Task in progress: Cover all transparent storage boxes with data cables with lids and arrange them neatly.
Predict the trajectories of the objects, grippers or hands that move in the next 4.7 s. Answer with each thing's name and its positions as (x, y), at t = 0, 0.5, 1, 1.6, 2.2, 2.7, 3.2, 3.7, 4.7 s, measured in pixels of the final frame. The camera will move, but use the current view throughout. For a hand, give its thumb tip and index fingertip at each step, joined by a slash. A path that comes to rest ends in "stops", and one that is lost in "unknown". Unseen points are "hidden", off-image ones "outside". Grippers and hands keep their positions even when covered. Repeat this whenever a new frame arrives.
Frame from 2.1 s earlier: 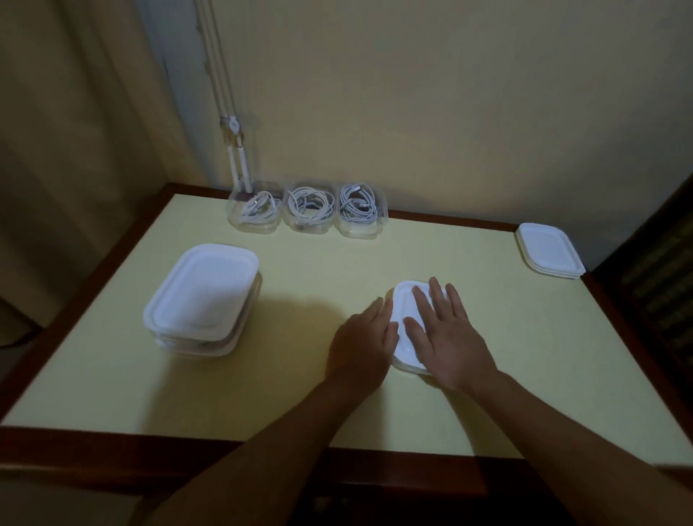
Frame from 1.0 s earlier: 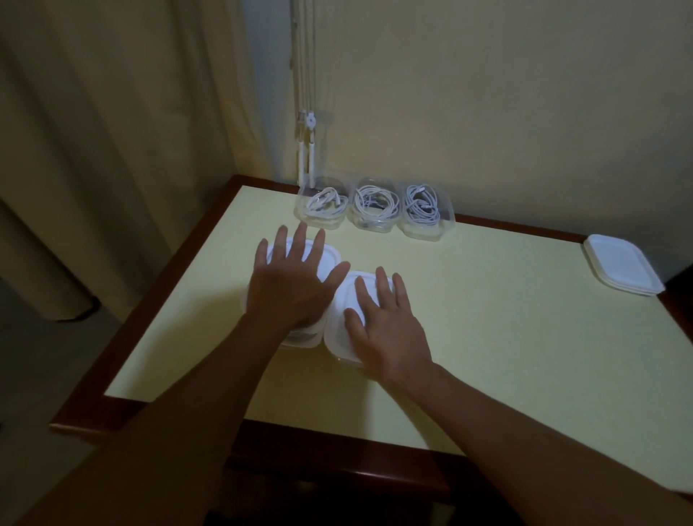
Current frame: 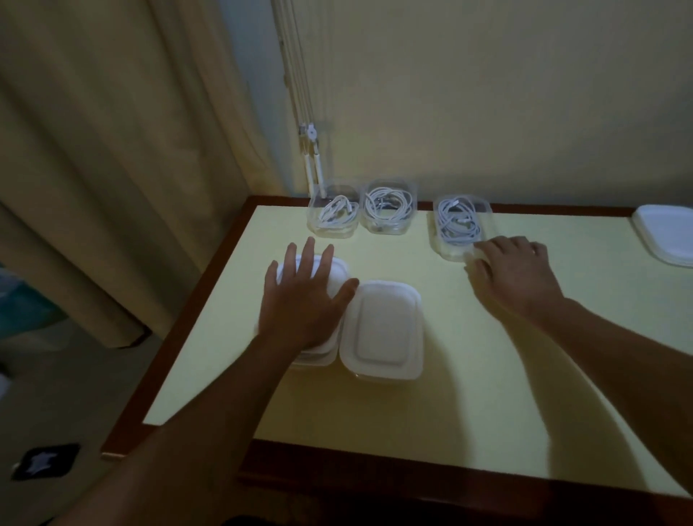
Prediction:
clear box with gray cable: (462, 227) (521, 297) (545, 310) (569, 290) (572, 281) (571, 281) (573, 281) (558, 289) (563, 301)
white plastic lid: (667, 232) (667, 232) (667, 232) (667, 232) (681, 234) (676, 234) (676, 236) (569, 271) (549, 289)
left hand: (352, 281)/(328, 245) (442, 270)/(404, 235) (573, 360)/(484, 293) (585, 328)/(520, 264) (588, 317)/(527, 256) (587, 316)/(528, 256) (596, 321)/(526, 256) (602, 318)/(536, 260) (577, 298)/(528, 263)
right hand: (480, 263)/(484, 253) (554, 358)/(550, 333) (652, 377)/(631, 358) (680, 267)/(688, 257) (686, 255)/(685, 255) (679, 255)/(679, 254) (651, 264)/(653, 265) (565, 297)/(577, 301) (543, 281)/(540, 247)

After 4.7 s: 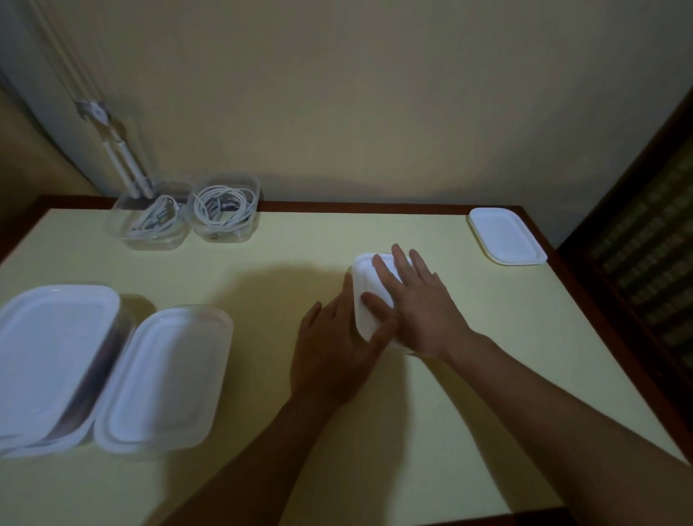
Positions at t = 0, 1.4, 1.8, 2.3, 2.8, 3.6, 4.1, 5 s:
clear box with gray cable: (383, 317) (331, 419) (188, 392) (160, 380) stops
clear box with coiled white cable: (225, 208) (225, 208) (225, 208) (225, 208) (225, 208) (294, 271) (396, 314) (405, 306)
white plastic lid: (387, 298) (327, 400) (179, 369) (149, 359) stops
left hand: (390, 315)/(358, 273) (286, 393)/(273, 334) (95, 323)/(83, 271) (129, 330)/(104, 267) (111, 335)/(102, 271) (186, 325)/(175, 267) (379, 379)/(338, 305) (417, 354)/(362, 280)
right hand: (368, 294)/(375, 254) (385, 361)/(399, 314) (244, 340)/(236, 285) (196, 303)/(211, 276) (231, 266)/(240, 215) (301, 305)/(318, 304) (414, 362)/(427, 354) (498, 285)/(510, 262)

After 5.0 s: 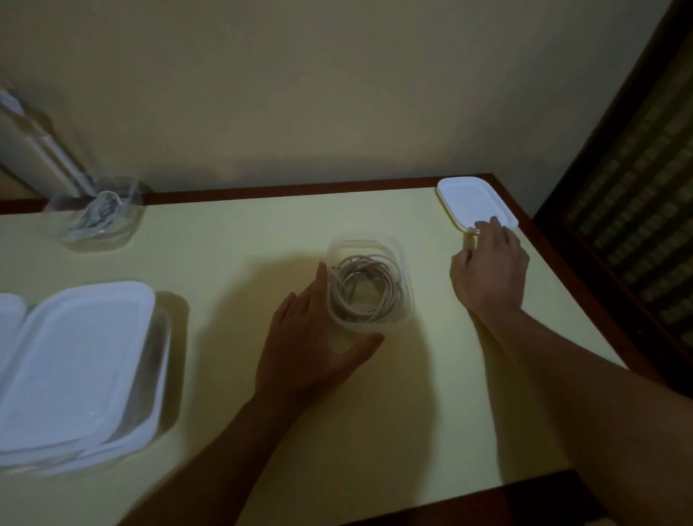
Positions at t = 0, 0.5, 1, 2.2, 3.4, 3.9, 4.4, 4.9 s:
clear box with coiled white cable: (368, 284) (371, 280) (371, 280) (359, 282) (363, 325) (353, 360) (287, 382) (192, 389)
white plastic lid: (476, 204) (476, 203) (473, 195) (381, 272) (367, 310) (357, 341) (293, 363) (197, 374)
left hand: (378, 333)/(319, 260) (387, 323)/(323, 249) (388, 325)/(323, 250) (389, 317)/(339, 252) (324, 299)/(332, 278) (312, 333)/(322, 306) (98, 307)/(48, 258) (45, 350)/(44, 283)
right hand: (468, 255)/(479, 230) (473, 229)/(472, 225) (474, 224)/(472, 221) (358, 262)/(377, 232) (340, 307)/(350, 262) (327, 342)/(339, 288) (257, 370)/(274, 308) (151, 386)/(196, 322)

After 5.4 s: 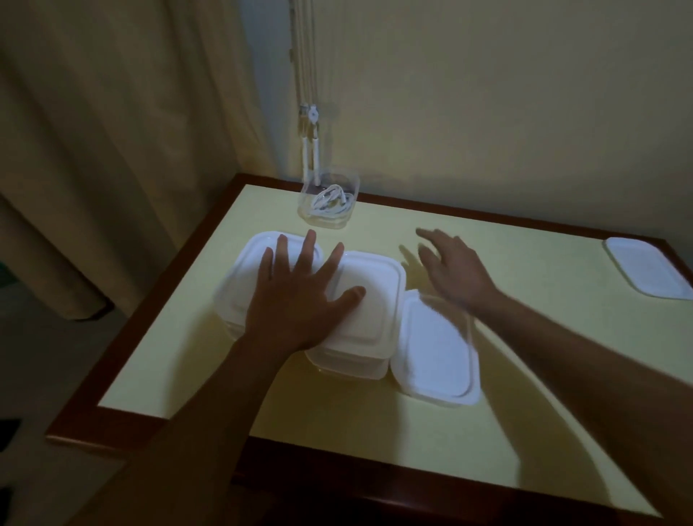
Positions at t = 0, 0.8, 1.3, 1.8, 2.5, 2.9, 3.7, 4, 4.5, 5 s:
clear box with small white cable: (329, 198) (365, 219) (508, 281) (577, 325) (590, 318) (592, 316) (581, 318) (581, 323) (577, 320) (581, 356)
white plastic lid: (649, 268) (649, 268) (649, 268) (649, 268) (649, 268) (634, 276) (563, 301) (541, 309) (530, 307) (550, 343)
left hand: (358, 290)/(338, 241) (366, 295)/(337, 237) (382, 296)/(339, 246) (596, 392)/(572, 309) (604, 363)/(534, 288) (603, 363)/(543, 289) (610, 352)/(554, 289) (612, 354)/(555, 284) (605, 345)/(543, 290) (563, 332)/(540, 297)
right hand: (424, 248)/(419, 231) (389, 243)/(398, 236) (528, 309)/(536, 311) (606, 377)/(611, 353) (644, 319)/(656, 307) (640, 308)/(637, 300) (579, 339)/(573, 325) (565, 296)/(567, 276) (548, 296)/(555, 266) (559, 329)/(565, 292)

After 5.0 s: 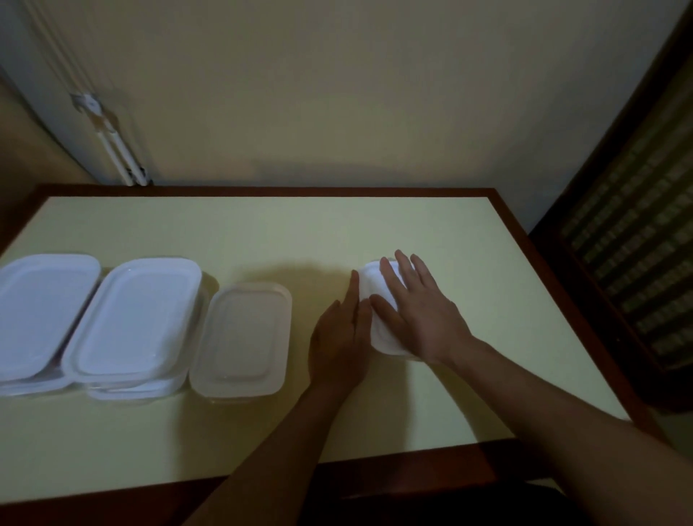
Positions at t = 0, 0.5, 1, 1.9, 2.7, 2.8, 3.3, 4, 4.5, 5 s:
clear box with white lid: (141, 388) (141, 388) (141, 388) (141, 388) (253, 301) (260, 284) (276, 230) (274, 231) (280, 215) (277, 206)
clear box with white lid: (39, 316) (39, 316) (39, 316) (56, 309) (170, 249) (182, 235) (209, 184) (206, 170) stops
clear box with white lid: (36, 386) (36, 386) (36, 386) (65, 374) (187, 300) (196, 284) (223, 225) (227, 211) stops
clear box with gray cable: (140, 334) (140, 334) (140, 334) (140, 334) (249, 265) (256, 249) (274, 200) (274, 201) (277, 187) (276, 177)
clear box with coiled white cable: (244, 347) (244, 347) (244, 347) (206, 392) (305, 304) (307, 285) (316, 218) (297, 200) stops
clear box with small white cable: (391, 318) (399, 341) (303, 322) (222, 341) (324, 262) (329, 246) (334, 192) (330, 177) stops
white plastic lid: (133, 320) (133, 320) (133, 320) (133, 320) (247, 248) (254, 233) (273, 186) (274, 188) (277, 175) (275, 164)
white plastic lid: (243, 339) (243, 339) (243, 339) (206, 380) (309, 296) (312, 278) (322, 217) (314, 199) stops
white plastic lid: (393, 306) (400, 326) (304, 301) (224, 321) (325, 246) (329, 231) (333, 178) (330, 164) stops
left hand: (366, 300)/(354, 269) (365, 320)/(367, 288) (285, 303)/(275, 282) (22, 330)/(10, 303) (184, 258)/(143, 230) (194, 243)/(154, 217) (224, 185)/(190, 165) (238, 174)/(215, 144) (276, 221)/(264, 165) (223, 169)/(189, 148)
right hand: (374, 295)/(384, 258) (426, 313)/(423, 289) (299, 295)/(342, 265) (217, 329)/(261, 290) (304, 264)/(348, 227) (309, 248)/(349, 214) (317, 188)/(349, 165) (321, 167)/(349, 152) (285, 220)/(301, 173) (317, 168)/(338, 147)

